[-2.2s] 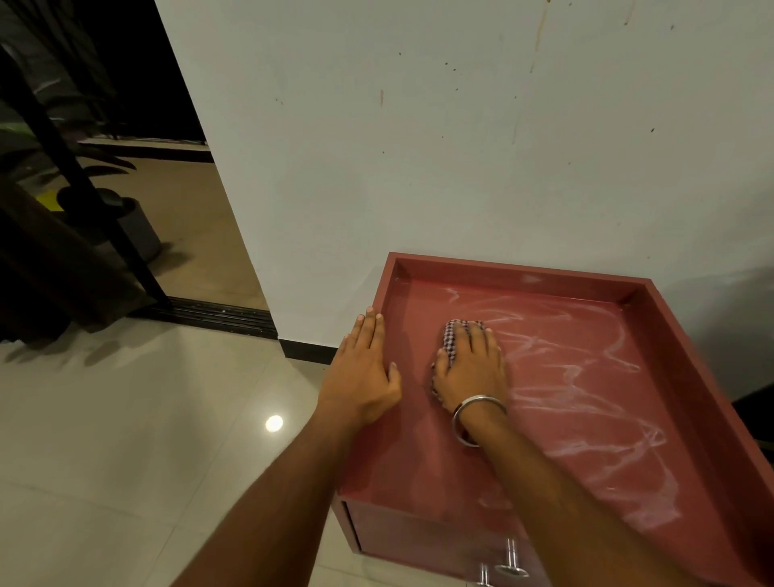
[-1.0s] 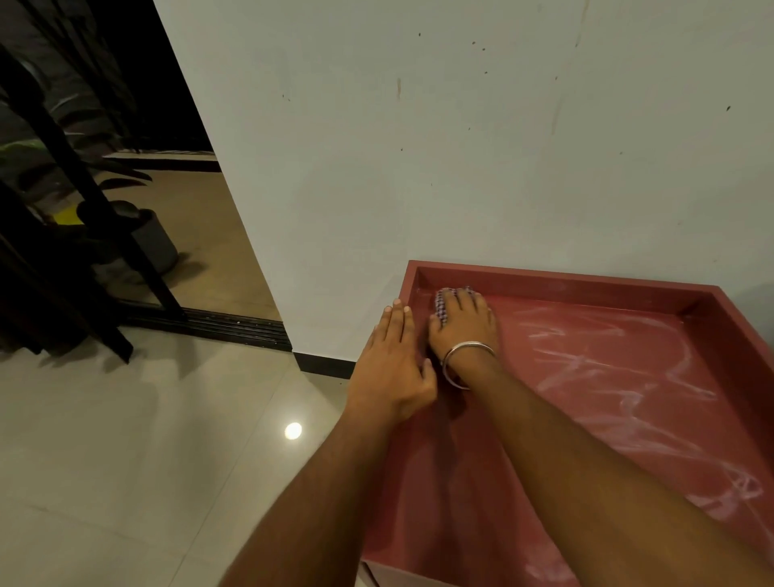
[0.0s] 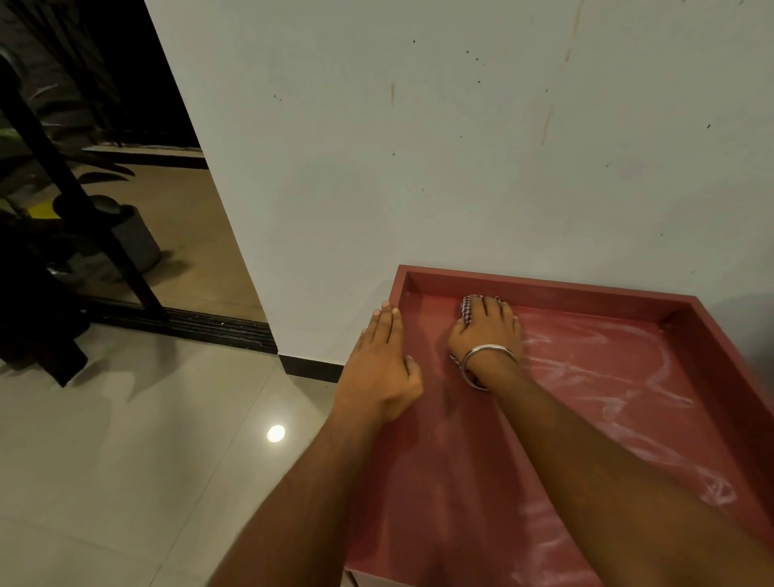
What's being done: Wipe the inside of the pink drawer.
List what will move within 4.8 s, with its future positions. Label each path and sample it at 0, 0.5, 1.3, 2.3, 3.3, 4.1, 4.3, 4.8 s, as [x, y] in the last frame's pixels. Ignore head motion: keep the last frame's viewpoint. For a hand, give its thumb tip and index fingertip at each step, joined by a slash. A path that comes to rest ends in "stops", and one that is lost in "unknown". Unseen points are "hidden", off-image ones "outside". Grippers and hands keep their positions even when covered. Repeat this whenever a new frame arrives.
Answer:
checkered rag: [473, 316] [492, 322] [483, 365] [519, 419] [538, 497] [613, 497] [595, 494] [581, 457]
left hand: [410, 352]/[394, 302] [411, 356]/[394, 304] [410, 383]/[389, 324] [401, 421]/[381, 355] [397, 462]/[372, 391] [475, 493]/[457, 427] [484, 476]/[465, 415] [486, 462]/[467, 404]
right hand: [461, 321]/[474, 296] [484, 325]/[495, 298] [469, 372]/[484, 336] [508, 429]/[525, 385] [527, 511]/[542, 448] [602, 510]/[619, 452] [573, 503]/[596, 448] [564, 468]/[576, 417]

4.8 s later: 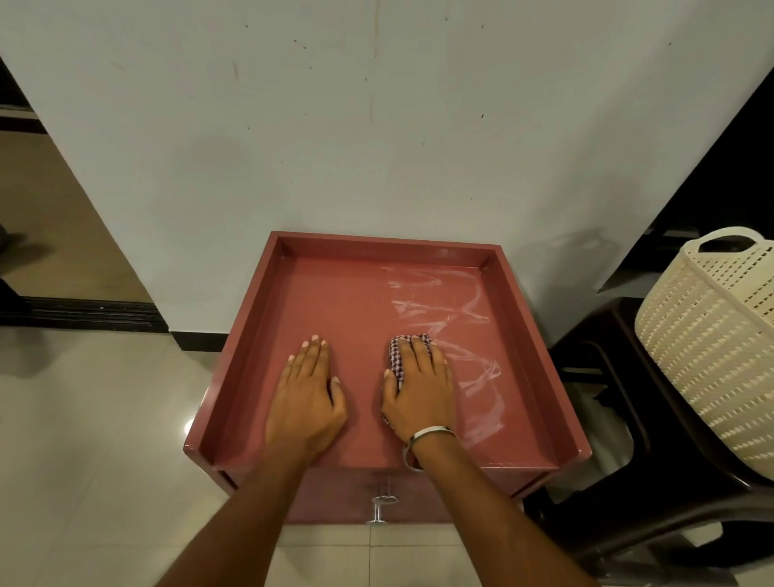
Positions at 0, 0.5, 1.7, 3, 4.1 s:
checkered rag: [403, 362] [401, 340] [390, 298] [413, 276] [419, 298]
left hand: [334, 376]/[322, 336] [338, 368]/[322, 328] [340, 347]/[324, 308] stops
right hand: [389, 370]/[402, 335] [391, 345]/[404, 314] [383, 300]/[393, 277] [401, 280]/[410, 260] [412, 303]/[419, 278]

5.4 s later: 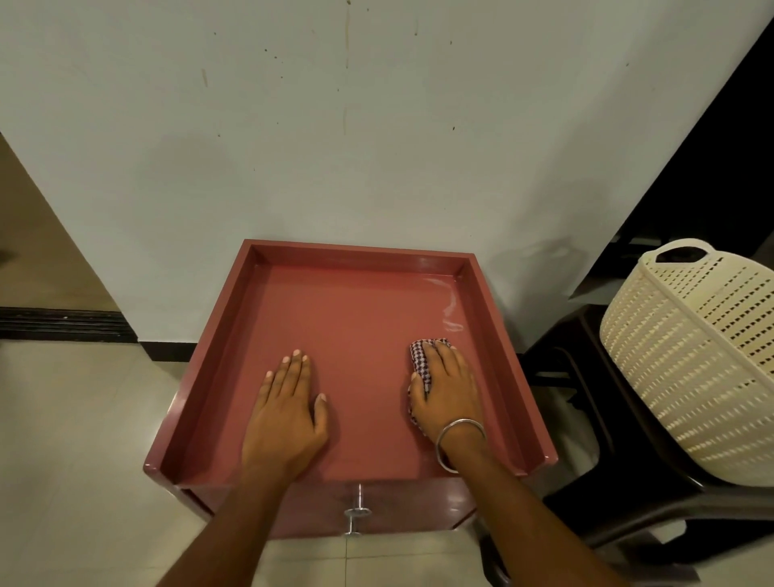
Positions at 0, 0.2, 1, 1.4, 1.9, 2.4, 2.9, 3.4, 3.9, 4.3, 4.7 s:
checkered rag: [426, 368] [417, 376] [433, 388] [423, 399] [455, 389] [448, 371] [445, 342] [438, 325] [444, 311] [427, 298] [426, 287]
left hand: [320, 395]/[302, 353] [323, 400]/[302, 357] [330, 418]/[310, 370] [349, 412]/[331, 363] [358, 401]/[339, 354] [364, 383]/[347, 339] [367, 369]/[353, 327] [369, 353]/[356, 315] [370, 343]/[357, 307] [371, 332]/[357, 297] [371, 324]/[357, 291]
right hand: [417, 375]/[428, 342] [410, 385]/[422, 349] [431, 397]/[443, 360] [415, 406]/[427, 366] [447, 395]/[456, 357] [449, 379]/[452, 342] [441, 351]/[443, 319] [439, 333]/[441, 305] [438, 319]/[441, 294] [426, 304]/[427, 281] [422, 293]/[424, 272]

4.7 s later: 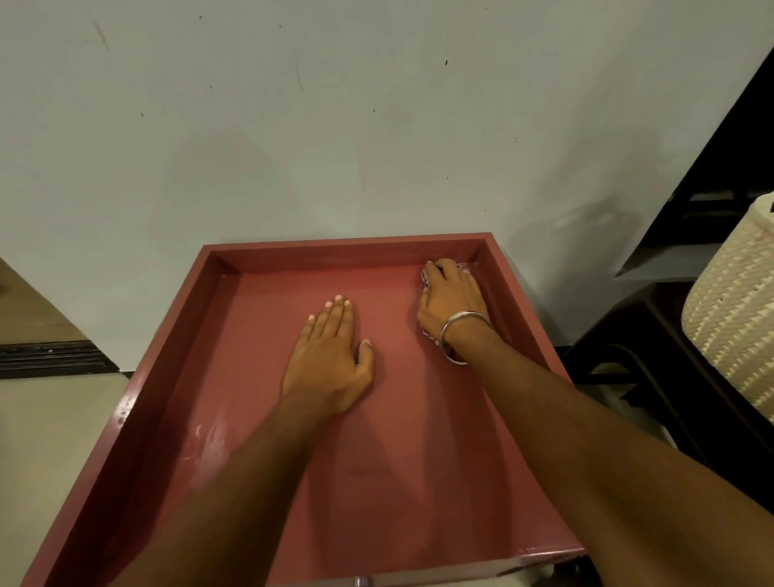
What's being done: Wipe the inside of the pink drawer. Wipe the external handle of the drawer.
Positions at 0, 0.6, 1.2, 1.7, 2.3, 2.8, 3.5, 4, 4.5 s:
checkered rag: [434, 282] [431, 279] [447, 280] [452, 297] [471, 371] [486, 441] [361, 528] outside outside
left hand: [364, 338]/[344, 296] [366, 336]/[347, 293] [365, 335]/[347, 293] [366, 348]/[346, 306] [356, 432]/[326, 372] [344, 515]/[306, 443] outside outside outside
right hand: [429, 290]/[430, 263] [434, 280]/[431, 276] [446, 280]/[444, 268] [453, 302]/[451, 283] [464, 379]/[465, 342] [483, 447]/[478, 400] [361, 545]/[360, 483] [355, 558]/[341, 504] outside/[387, 535]

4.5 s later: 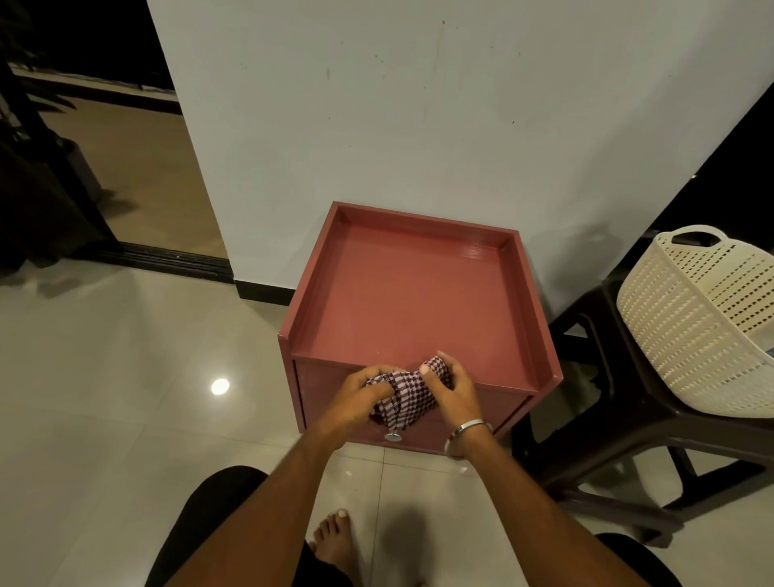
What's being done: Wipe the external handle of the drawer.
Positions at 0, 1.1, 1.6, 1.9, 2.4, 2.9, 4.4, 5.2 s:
checkered rag: [408, 393] [401, 422] [401, 423] [399, 424] [397, 423] [403, 424] [394, 454] [390, 448]
left hand: [389, 388]/[404, 378] [395, 406]/[390, 403] [399, 402]/[389, 397] [396, 405]/[388, 400] [391, 408]/[383, 400] [393, 413]/[392, 403] [387, 447]/[375, 432] [381, 445]/[376, 437]
right hand: [421, 372]/[434, 355] [410, 413]/[421, 404] [413, 406]/[423, 404] [409, 410]/[420, 406] [411, 416]/[419, 407] [416, 412]/[425, 404] [399, 456]/[413, 447] [399, 451]/[407, 446]

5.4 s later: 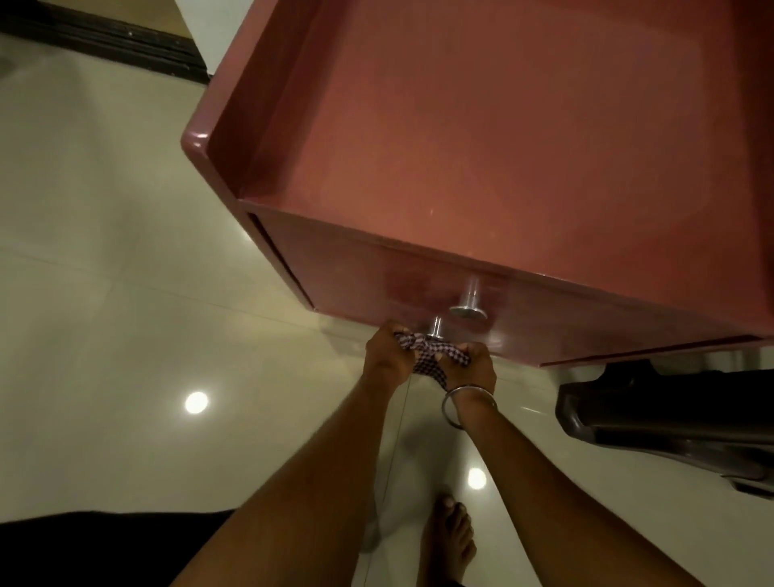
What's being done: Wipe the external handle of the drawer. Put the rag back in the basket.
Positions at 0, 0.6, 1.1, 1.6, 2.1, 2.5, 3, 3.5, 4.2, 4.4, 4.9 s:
checkered rag: [431, 356] [434, 358] [427, 353] [426, 353] [419, 354] [427, 351] [425, 357] [428, 358] [443, 353] [466, 354] hidden
left hand: [413, 346]/[407, 335] [414, 349]/[408, 335] [409, 343]/[404, 329] [418, 338]/[408, 330] [417, 335]/[406, 326] [418, 338]/[411, 331] [416, 337]/[410, 330] [418, 341]/[412, 331] [421, 358]/[418, 325] [442, 350]/[439, 312] unknown
right hand: [441, 358]/[455, 353] [443, 356]/[455, 350] [438, 356]/[451, 350] [439, 348]/[459, 343] [431, 343]/[455, 343] [439, 350]/[448, 342] [446, 350]/[462, 341] [443, 354]/[460, 348] [477, 338]/[483, 322] [519, 328]/[518, 314] unknown

